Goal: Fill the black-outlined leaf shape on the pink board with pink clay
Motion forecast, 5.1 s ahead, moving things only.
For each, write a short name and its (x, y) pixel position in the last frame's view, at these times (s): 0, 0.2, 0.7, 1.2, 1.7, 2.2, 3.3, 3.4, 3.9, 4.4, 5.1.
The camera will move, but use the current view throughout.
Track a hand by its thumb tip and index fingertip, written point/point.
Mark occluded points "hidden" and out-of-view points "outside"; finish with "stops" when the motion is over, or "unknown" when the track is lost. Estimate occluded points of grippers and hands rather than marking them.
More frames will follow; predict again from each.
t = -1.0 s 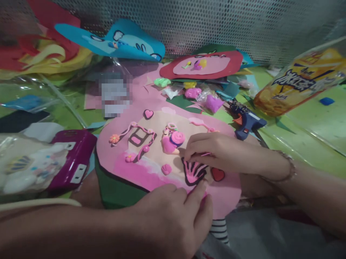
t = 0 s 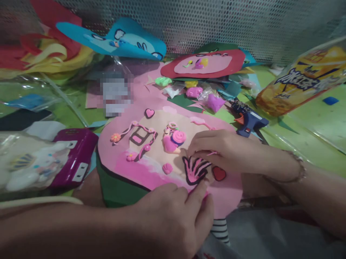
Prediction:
left hand: (198, 223)/(211, 198) (198, 223)/(211, 198) (198, 224)/(211, 198) (198, 225)/(210, 198) (198, 223)/(210, 198) (198, 223)/(210, 199) (197, 228)/(211, 200) (197, 228)/(210, 202) (197, 227)/(208, 203) (196, 230)/(208, 204) (198, 230)/(209, 201)
right hand: (199, 155)/(188, 160) (196, 156)/(187, 160) (197, 152)/(181, 158) (197, 153)/(185, 156) (200, 153)/(186, 156) (198, 153)/(186, 157) (199, 157)/(200, 163) (200, 157)/(200, 163) (202, 159)/(203, 166) (202, 158)/(206, 166) (202, 160)/(206, 170)

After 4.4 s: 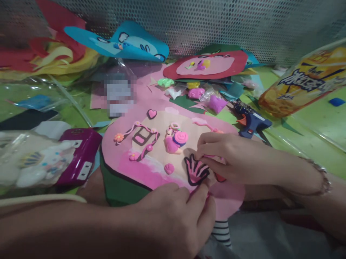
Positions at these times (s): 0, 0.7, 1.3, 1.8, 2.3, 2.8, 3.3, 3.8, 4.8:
thin pink clay sculpting tool: (212, 158) (212, 158) (213, 158) (215, 158) (215, 160) (214, 163) (214, 166) (215, 165) hidden
right hand: (205, 159)/(208, 167) (204, 161)/(208, 171) (207, 163)/(207, 172) (206, 163)/(208, 172) (206, 164)/(204, 173) (206, 166)/(205, 174) (207, 167)/(205, 175) (208, 168)/(208, 176) (210, 168)/(202, 169)

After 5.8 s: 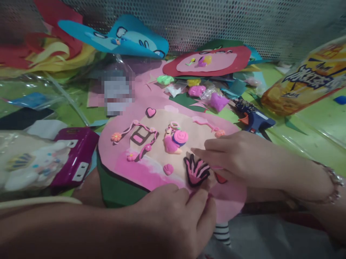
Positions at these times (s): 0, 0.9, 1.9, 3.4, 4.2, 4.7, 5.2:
thin pink clay sculpting tool: hidden hidden (229, 139) (219, 144) (219, 144) (222, 150) (225, 153)
right hand: (210, 166)/(206, 162) (208, 168)/(192, 156) (249, 121)/(223, 145) (212, 137)/(215, 153) (216, 134)/(215, 154) (215, 145)/(212, 159) (217, 148)/(214, 162)

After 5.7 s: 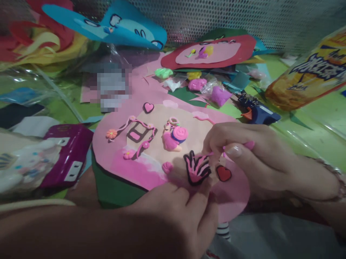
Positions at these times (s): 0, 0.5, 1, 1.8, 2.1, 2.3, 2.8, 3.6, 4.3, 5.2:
thin pink clay sculpting tool: (228, 150) (229, 152) (225, 151) (223, 153) (224, 154) (225, 154) (223, 150) (226, 147) (222, 146) (224, 149)
right hand: (220, 147)/(217, 160) (226, 151)/(217, 163) (223, 146)/(216, 161) (219, 152)/(214, 164) (220, 160)/(214, 167) (218, 161)/(215, 168) (218, 150)/(215, 162) (222, 144)/(217, 158) (218, 141)/(216, 155) (220, 143)/(218, 157)

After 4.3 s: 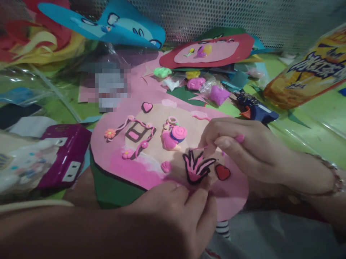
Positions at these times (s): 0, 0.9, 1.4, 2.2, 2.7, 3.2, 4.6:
thin pink clay sculpting tool: (221, 145) (222, 148) (225, 151) (224, 152) (224, 148) (225, 150) (221, 152)
right hand: (216, 140)/(214, 154) (219, 141)/(217, 156) (222, 147)/(218, 161) (220, 150)/(218, 163) (221, 144)/(217, 158) (219, 149)/(216, 160) (219, 151)/(215, 162)

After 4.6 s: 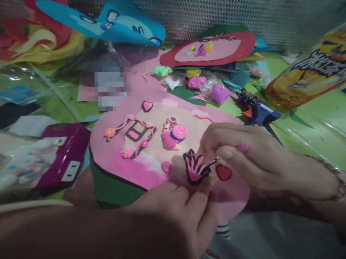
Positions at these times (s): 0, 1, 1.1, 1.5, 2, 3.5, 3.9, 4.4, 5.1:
thin pink clay sculpting tool: (222, 152) (221, 149) (224, 150) (224, 145) (227, 152) (239, 129) (227, 150) (224, 143) (225, 149)
left hand: (197, 224)/(214, 198) (195, 224)/(213, 199) (194, 223)/(213, 199) (196, 221)/(213, 198) (196, 222)/(213, 198) (189, 190)/(191, 168) (189, 188)/(193, 165) (188, 187)/(194, 165) (189, 187)/(199, 156)
right hand: (221, 151)/(216, 163) (217, 152)/(213, 163) (219, 151)/(213, 163) (220, 142)/(218, 158) (219, 151)/(220, 165) (243, 114)/(230, 140) (223, 140)/(219, 160) (220, 134)/(222, 154) (217, 145)/(223, 163)

